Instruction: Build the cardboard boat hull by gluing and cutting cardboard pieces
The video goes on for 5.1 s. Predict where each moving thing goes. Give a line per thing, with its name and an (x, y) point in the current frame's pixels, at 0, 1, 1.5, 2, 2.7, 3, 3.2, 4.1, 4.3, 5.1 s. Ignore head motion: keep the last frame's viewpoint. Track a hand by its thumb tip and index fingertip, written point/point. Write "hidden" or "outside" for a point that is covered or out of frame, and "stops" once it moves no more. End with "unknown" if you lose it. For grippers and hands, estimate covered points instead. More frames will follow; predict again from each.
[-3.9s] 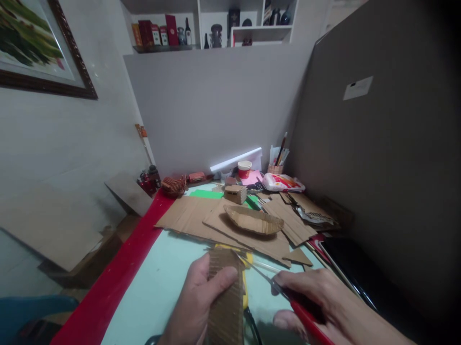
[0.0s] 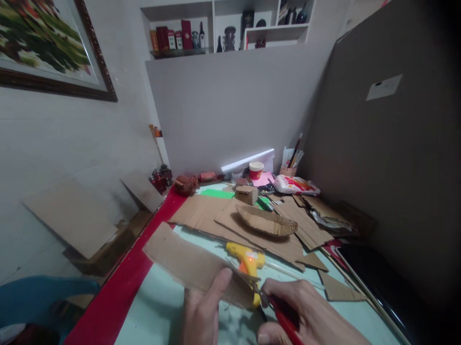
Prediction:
red-handled scissors: (272, 305) (270, 304) (269, 304) (265, 302) (255, 301) (247, 296) (246, 297) (236, 293) (237, 294) (237, 299)
long cardboard strip: (198, 268) (218, 277) (216, 277) (212, 275) (208, 277) (205, 289) (209, 292) (211, 284) stops
left hand: (227, 263)/(202, 241) (215, 260)/(211, 249) (221, 263)/(213, 246) (221, 264)/(208, 244) (215, 267)/(212, 253) (202, 260)/(203, 251) (209, 265)/(210, 254) (215, 270)/(214, 255) (218, 272)/(214, 256) (208, 260)/(211, 247)

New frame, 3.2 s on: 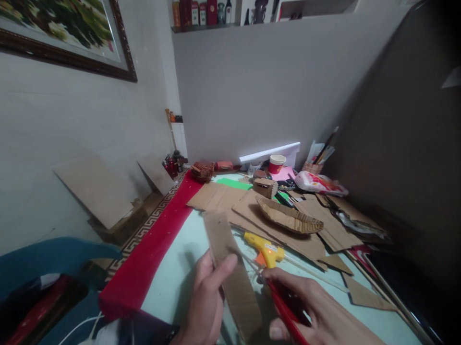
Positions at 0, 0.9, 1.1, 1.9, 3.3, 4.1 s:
red-handled scissors: (272, 287) (265, 283) (264, 283) (265, 287) (280, 280) (293, 289)
long cardboard strip: (233, 276) (235, 269) (234, 269) (238, 269) (218, 300) (219, 306)
left hand: (234, 251)/(233, 241) (242, 256)/(236, 243) (245, 260)/(235, 243) (235, 246)/(235, 234) (236, 259)/(237, 267) (247, 279)/(257, 279)
right hand: (272, 316)/(264, 298) (252, 295)/(254, 296) (248, 289)/(253, 298) (244, 296)/(255, 308) (262, 303)/(280, 303) (279, 304)/(280, 290)

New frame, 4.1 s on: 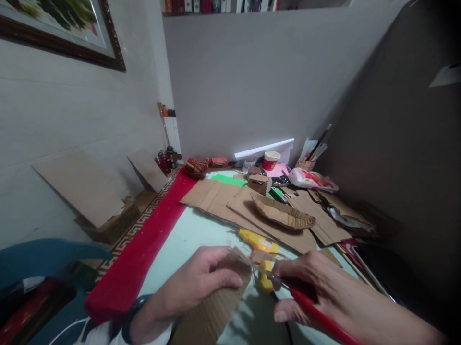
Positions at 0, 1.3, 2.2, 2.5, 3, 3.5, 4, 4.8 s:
red-handled scissors: (288, 285) (263, 288) (264, 288) (268, 290) (264, 294) (260, 287) (256, 287) (248, 282)
long cardboard strip: (215, 307) (194, 255) (213, 260) (214, 265) (210, 266) (209, 266) (211, 268) (211, 270)
left hand: (243, 278)/(253, 277) (230, 257)/(228, 257) (228, 257)/(225, 253) (220, 252)/(214, 251) (224, 256)/(222, 254) (227, 257)/(225, 255) (215, 255)/(210, 247) (215, 257)/(212, 250)
right hand: (275, 301)/(275, 286) (246, 311)/(262, 310) (246, 305)/(266, 315) (249, 310)/(266, 304) (246, 307)/(253, 292) (244, 301)/(248, 291) (237, 299)/(251, 307) (226, 301)/(241, 293)

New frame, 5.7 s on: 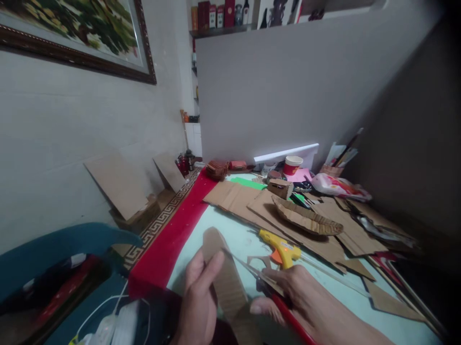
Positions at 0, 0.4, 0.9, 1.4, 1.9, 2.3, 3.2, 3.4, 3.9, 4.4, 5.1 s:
red-handled scissors: (269, 289) (265, 283) (260, 278) (244, 283) (231, 314) (288, 315) (371, 316) (355, 300) (399, 263) stops
long cardboard strip: (229, 284) (237, 279) (239, 288) (221, 300) outside outside (267, 322) (267, 320) (314, 227) (306, 202) (294, 212)
cardboard boat hull: (306, 219) (306, 219) (306, 219) (306, 219) (306, 219) (306, 219) (306, 219) (306, 219) (306, 219) (306, 219) (296, 217)
left hand: (221, 250)/(220, 240) (230, 255)/(228, 243) (230, 262)/(231, 255) (221, 274)/(223, 266) outside/(195, 333) unknown
right hand: (244, 302)/(270, 312) (242, 289)/(256, 296) (238, 292)/(254, 291) (221, 297)/(243, 296) (219, 324)/(231, 328) outside/(197, 330) (386, 333)/(363, 308) (366, 313)/(352, 303) (333, 259)/(315, 240) (339, 205)/(335, 214) (323, 220)/(316, 220)

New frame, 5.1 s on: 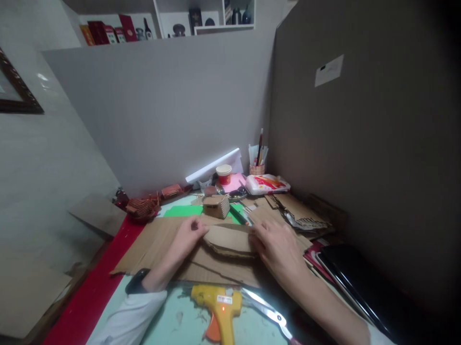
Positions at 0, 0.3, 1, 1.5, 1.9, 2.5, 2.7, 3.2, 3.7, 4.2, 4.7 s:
long cardboard strip: (229, 238) (229, 237) (219, 240) (214, 263) (214, 274) (216, 285) (216, 289) (217, 298) (218, 303) (222, 307) (221, 307)
cardboard boat hull: (230, 246) (230, 246) (217, 249) (215, 270) (214, 282) (217, 289) (218, 292) (220, 301) (221, 306) (225, 310) (223, 311)
left hand: (209, 223)/(205, 228) (209, 223)/(207, 223) (194, 210)/(192, 207) (197, 212)/(197, 208) (201, 211)/(201, 205) (218, 226)/(218, 220) (220, 228)/(219, 224) (217, 226)/(219, 225) (212, 223)/(216, 231) (217, 228)/(220, 229) (221, 230)/(222, 235)
right hand: (256, 236)/(252, 237) (257, 233)/(252, 235) (237, 250)/(232, 233) (226, 272)/(223, 245) (228, 278)/(222, 247) (224, 286)/(221, 256) (222, 289)/(218, 256) (220, 292)/(211, 260) (219, 300)/(213, 266) (224, 285)/(218, 254) (209, 328)/(221, 249)

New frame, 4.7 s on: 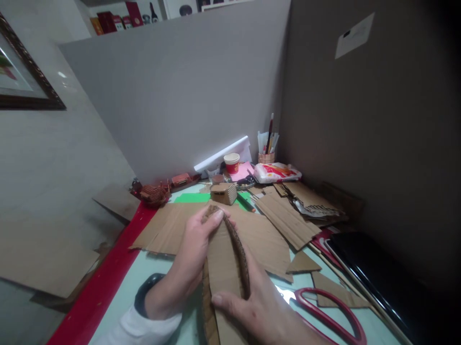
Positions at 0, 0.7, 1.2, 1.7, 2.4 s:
long cardboard strip: (225, 278) (234, 248) (226, 238) (226, 241) (228, 248)
cardboard boat hull: (226, 280) (233, 249) (226, 239) (226, 245) (227, 252)
left hand: (225, 210)/(227, 216) (234, 222)/(230, 212) (232, 218)/(222, 205) (227, 224)/(220, 208) (223, 215)/(221, 207)
right hand: (213, 294)/(226, 230) (238, 248)/(244, 210) (251, 251)/(247, 241) (309, 207)/(307, 205) (316, 210)/(309, 210)

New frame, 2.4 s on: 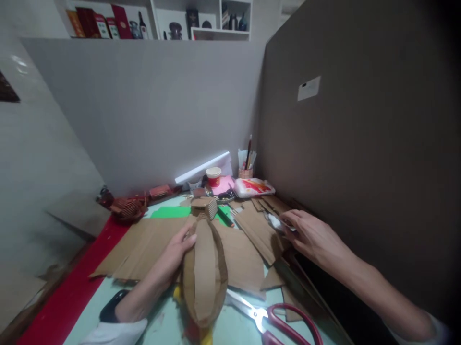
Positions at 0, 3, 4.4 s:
rectangular cardboard sheet: (282, 210) (273, 202) (244, 261)
right hand: (284, 226)/(280, 226) (321, 197)/(324, 207) (274, 283)/(271, 272)

